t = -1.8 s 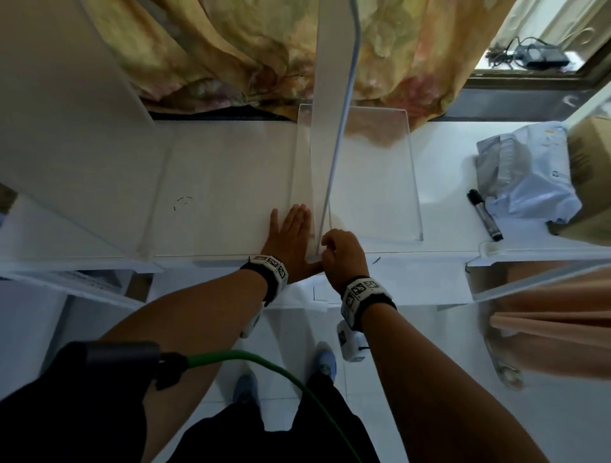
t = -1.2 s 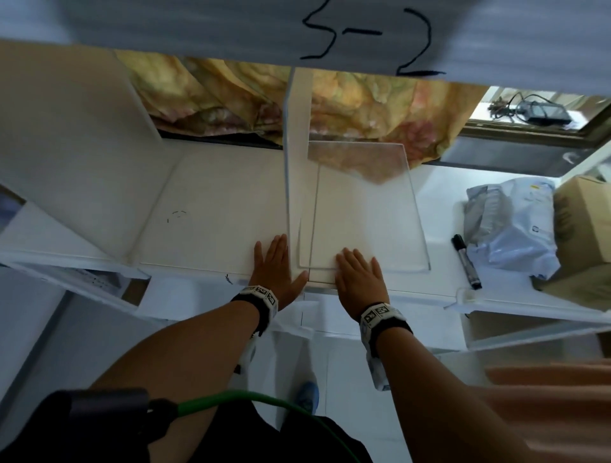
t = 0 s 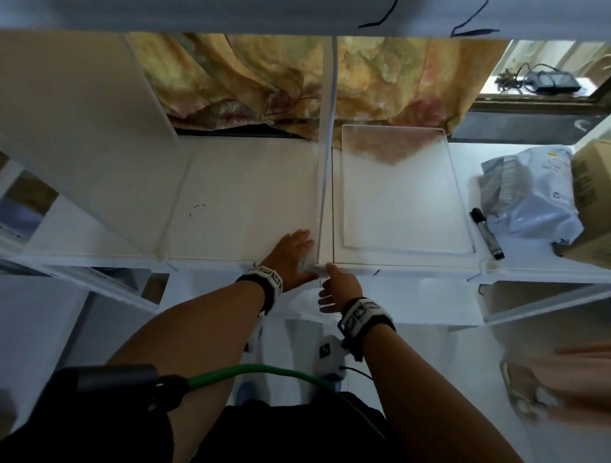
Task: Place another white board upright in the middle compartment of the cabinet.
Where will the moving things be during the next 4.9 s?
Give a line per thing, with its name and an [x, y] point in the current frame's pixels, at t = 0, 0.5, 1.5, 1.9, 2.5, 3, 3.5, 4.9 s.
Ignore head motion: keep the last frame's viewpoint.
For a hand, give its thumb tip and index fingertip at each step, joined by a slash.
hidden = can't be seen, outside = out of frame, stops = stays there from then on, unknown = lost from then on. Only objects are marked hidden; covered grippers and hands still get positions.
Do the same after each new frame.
translucent white divider board: [327, 138] [323, 154] [323, 170] [321, 171] [325, 161] [326, 158] [322, 158] [260, 154]
left hand: [320, 272]/[309, 235] [314, 273]/[307, 270] [313, 258]/[321, 270] [311, 260]/[318, 266] [313, 261]/[319, 267] [312, 263]/[318, 268] [309, 262]/[316, 269] [263, 261]/[272, 267]
right hand: [325, 267]/[319, 286] [324, 264]/[318, 270] [328, 264]/[321, 271] [327, 264]/[320, 271] [327, 264]/[322, 271] [326, 264]/[320, 271] [323, 263]/[318, 268] [275, 261]/[273, 266]

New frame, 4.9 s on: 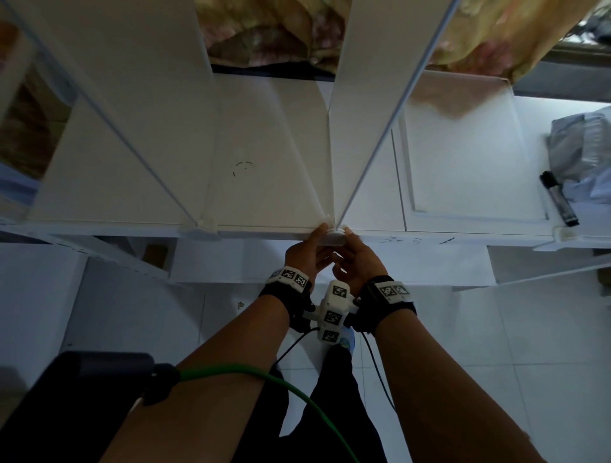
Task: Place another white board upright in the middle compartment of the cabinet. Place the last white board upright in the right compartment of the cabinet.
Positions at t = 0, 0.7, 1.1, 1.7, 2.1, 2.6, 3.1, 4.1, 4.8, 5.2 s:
translucent white divider board: [468, 146] [468, 146] [468, 146] [468, 146] [468, 146] [468, 146] [468, 146] [480, 148] [526, 116] outside
left hand: [326, 229]/[332, 235] [290, 229]/[300, 247] [291, 230]/[294, 242] [379, 276]/[366, 282] [415, 275]/[410, 285] [472, 246]/[459, 251] [544, 229]/[532, 238] [446, 186]/[419, 199] [557, 140]/[557, 125] outside
right hand: [343, 229]/[334, 235] [341, 230]/[334, 238] [356, 236]/[349, 252] [436, 282]/[428, 286] [463, 288]/[452, 291] [510, 260]/[495, 267] [585, 241]/[560, 253] [543, 209]/[556, 201] [551, 210]/[557, 201] [582, 217]/[566, 211]

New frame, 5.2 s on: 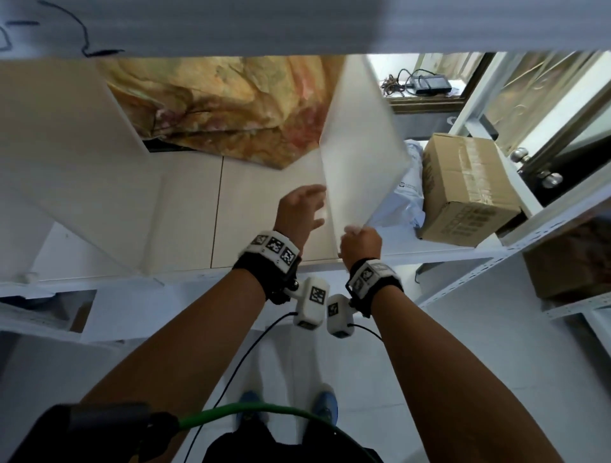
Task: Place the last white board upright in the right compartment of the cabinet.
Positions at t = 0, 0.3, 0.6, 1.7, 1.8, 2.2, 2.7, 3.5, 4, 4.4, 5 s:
translucent white divider board: [361, 148] [434, 149] [427, 151] [421, 146] [413, 148] [437, 143] [399, 131] [388, 149] [401, 150] [435, 137] [427, 131]
left hand: [320, 194]/[328, 188] [338, 257]/[332, 240] [367, 270]/[350, 233] [379, 259]/[363, 229] [380, 256]/[363, 228] [349, 234]/[354, 232] [334, 220]/[337, 230] [321, 219]/[327, 225] [325, 220]/[332, 227] [356, 253]/[334, 219] [370, 261]/[342, 219]
right hand: [346, 237]/[338, 234] [370, 237]/[365, 228] [376, 247]/[371, 238] [381, 237]/[374, 229] [376, 238]/[369, 231] [369, 228]/[367, 221] [451, 180]/[438, 177] [427, 220]/[409, 199] [434, 235]/[420, 223] [386, 226]/[388, 218] [374, 223]/[369, 227]

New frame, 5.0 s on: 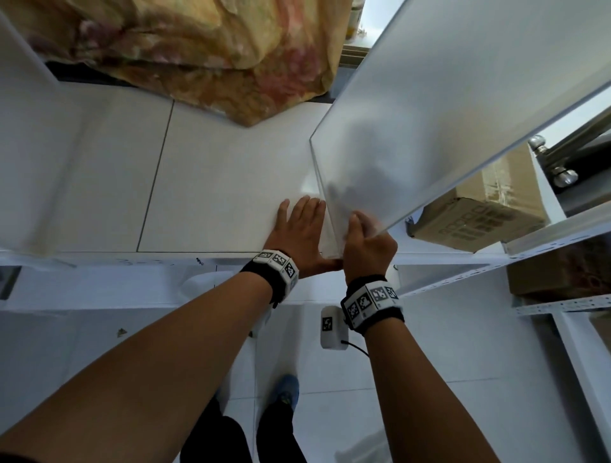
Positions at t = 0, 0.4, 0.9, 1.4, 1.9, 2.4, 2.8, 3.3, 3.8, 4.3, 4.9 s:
translucent white divider board: [444, 95] [430, 103] [413, 142] [403, 155] [400, 155] [400, 156] [387, 146] [380, 146] [397, 139] [387, 158] [377, 146]
left hand: [347, 261]/[319, 203] [349, 256]/[338, 203] [346, 256]/[344, 209] [345, 255]/[345, 210] [343, 256]/[347, 214] [344, 254]/[347, 212] [340, 255]/[345, 213] [340, 255]/[344, 213] [342, 256]/[346, 214] [338, 256]/[345, 216] [335, 254]/[336, 213]
right hand: [357, 214]/[350, 218] [361, 210]/[351, 219] [361, 212]/[353, 215] [359, 210]/[352, 211] [358, 213]/[352, 214] [359, 212]/[357, 213] [351, 211]/[347, 214] [351, 211]/[347, 214] [355, 217]/[352, 222] [352, 221]/[350, 222] [345, 222]/[338, 235]

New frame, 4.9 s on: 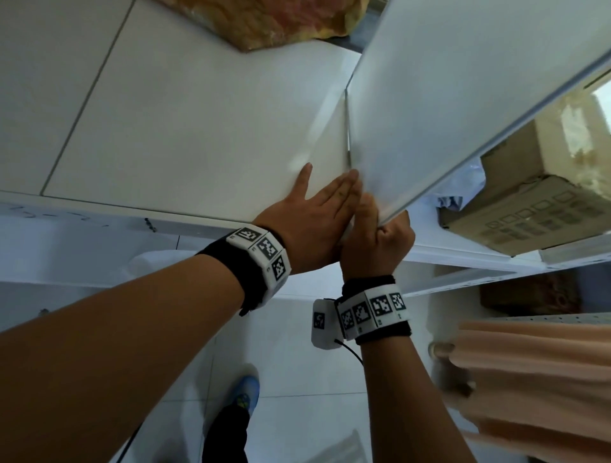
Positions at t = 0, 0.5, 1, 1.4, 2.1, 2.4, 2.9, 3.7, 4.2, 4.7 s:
translucent white divider board: [449, 81] [455, 85] [417, 111] [431, 107] [409, 108] [405, 113] [408, 119] [357, 115] [241, 93] [197, 86]
left hand: [356, 237]/[358, 183] [356, 238]/[356, 187] [342, 240]/[347, 185] [360, 246]/[346, 183] [333, 221]/[320, 211] [337, 227]/[333, 252] [348, 231]/[341, 250] [294, 222]/[291, 245] [194, 213]/[207, 236] [160, 205]/[177, 228]
right hand: [375, 194]/[360, 211] [374, 199]/[361, 220] [366, 198]/[350, 213] [368, 246]/[373, 246] [359, 233]/[342, 238] [361, 235]/[341, 245] [362, 236]/[341, 247] [311, 229]/[296, 237] [213, 218]/[201, 229] [182, 211]/[179, 221]

